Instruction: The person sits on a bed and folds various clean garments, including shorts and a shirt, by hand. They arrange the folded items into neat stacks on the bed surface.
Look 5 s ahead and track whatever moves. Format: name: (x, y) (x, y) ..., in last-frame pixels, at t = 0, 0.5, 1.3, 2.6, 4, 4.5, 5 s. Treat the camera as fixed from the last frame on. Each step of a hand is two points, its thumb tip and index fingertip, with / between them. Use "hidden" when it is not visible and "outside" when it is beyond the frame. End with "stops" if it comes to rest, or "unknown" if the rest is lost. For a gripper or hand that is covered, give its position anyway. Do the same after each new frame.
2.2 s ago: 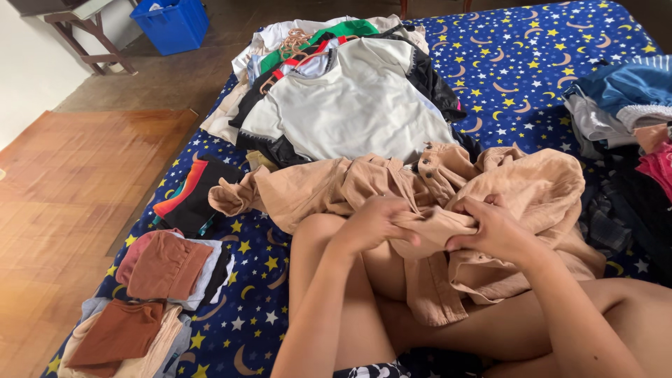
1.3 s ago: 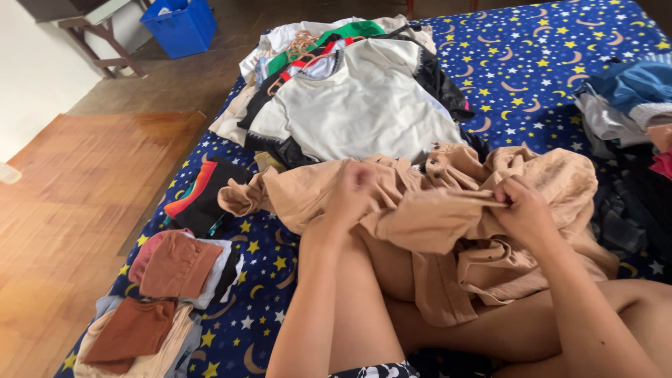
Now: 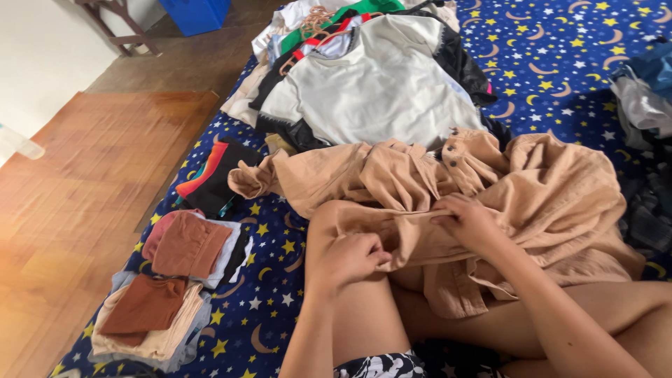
tan long-sleeved button-up shirt: (472, 200) (450, 207) (444, 206) stops
left hand: (390, 252)/(377, 255) (359, 218)/(353, 227) (357, 232)/(355, 222) (359, 234)/(364, 227) (364, 241)/(360, 236) (367, 243)/(365, 242) (370, 245)/(368, 243)
right hand: (434, 222)/(434, 208) (447, 205)/(452, 194) (364, 203)/(366, 198) (367, 242)/(363, 232) (381, 232)/(379, 229) (379, 245)/(374, 234) (382, 244)/(378, 232)

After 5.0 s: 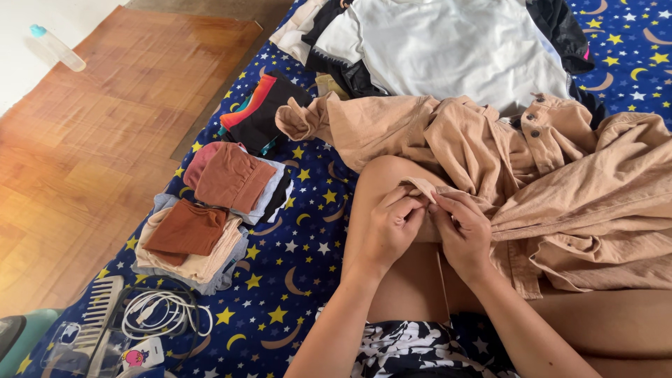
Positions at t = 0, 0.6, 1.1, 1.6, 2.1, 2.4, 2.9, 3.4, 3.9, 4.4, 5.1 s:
tan long-sleeved button-up shirt: (514, 178) (514, 179) (518, 178) (523, 180) (520, 179) (522, 179) (520, 178) (518, 179) (523, 177) (520, 180) (528, 184)
left hand: (424, 206)/(423, 203) (427, 203)/(428, 198) (413, 195)/(415, 196) (411, 189)/(409, 189) (418, 191)/(405, 175) (424, 193)/(415, 180) (413, 186)/(395, 176) (418, 187)/(403, 182) (423, 186)/(409, 177) (414, 186)/(401, 177) (444, 168)/(441, 123)
right hand: (435, 207)/(433, 193) (450, 198)/(439, 192) (424, 206)/(423, 192) (418, 211)/(419, 201) (423, 205)/(430, 190) (427, 206)/(430, 192) (415, 209)/(424, 191) (419, 205)/(425, 192) (431, 201)/(431, 192) (427, 193)/(422, 186) (591, 196)/(609, 178)

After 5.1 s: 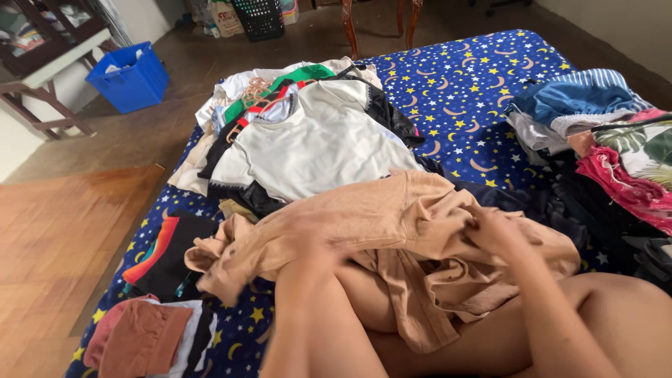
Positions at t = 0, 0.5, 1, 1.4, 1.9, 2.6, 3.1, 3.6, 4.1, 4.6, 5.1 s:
tan long-sleeved button-up shirt: (415, 236) (355, 233) (329, 236) (331, 232) (333, 74) (363, 210) (370, 230) (358, 241) (348, 262) (379, 191) (361, 76)
left hand: (345, 249)/(327, 214) (236, 208)/(229, 210) (318, 243)/(277, 224) (311, 211)/(304, 212) (292, 180)/(263, 159) (312, 221)/(307, 183) (260, 220)/(241, 213) (243, 241)/(249, 228) (267, 287)/(251, 262) (284, 203)/(301, 173) outside
right hand: (464, 227)/(468, 209) (457, 254)/(468, 222) (404, 269)/(401, 252) (388, 213)/(384, 214) (421, 89)/(433, 52) (406, 273)/(393, 256) (518, 204)/(513, 187) (395, 232)/(393, 192) (315, 224)/(309, 202) (395, 86)/(385, 95) outside

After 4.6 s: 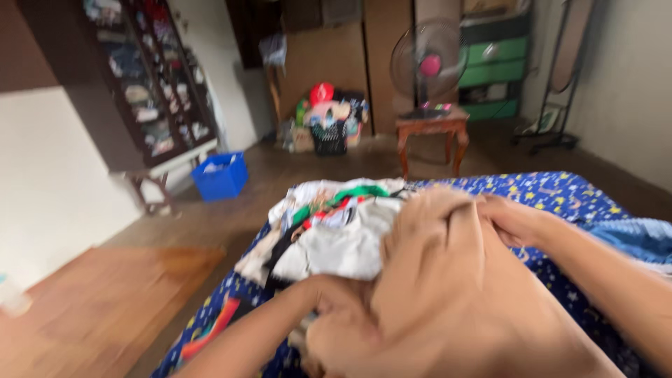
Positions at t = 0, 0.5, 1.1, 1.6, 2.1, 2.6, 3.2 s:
tan long-sleeved button-up shirt: (452, 299) (437, 196) (460, 210) (464, 263) (446, 279) (451, 326) (446, 324)
left hand: (365, 295)/(379, 271) (388, 134)/(382, 128) (406, 258)/(409, 259) (451, 330)/(473, 306) outside/(340, 376) outside outside
right hand: (467, 208)/(457, 214) (482, 94)/(483, 90) (480, 263)/(484, 253) (481, 350)/(479, 346) (503, 320)/(485, 286) outside (452, 353)/(440, 335)

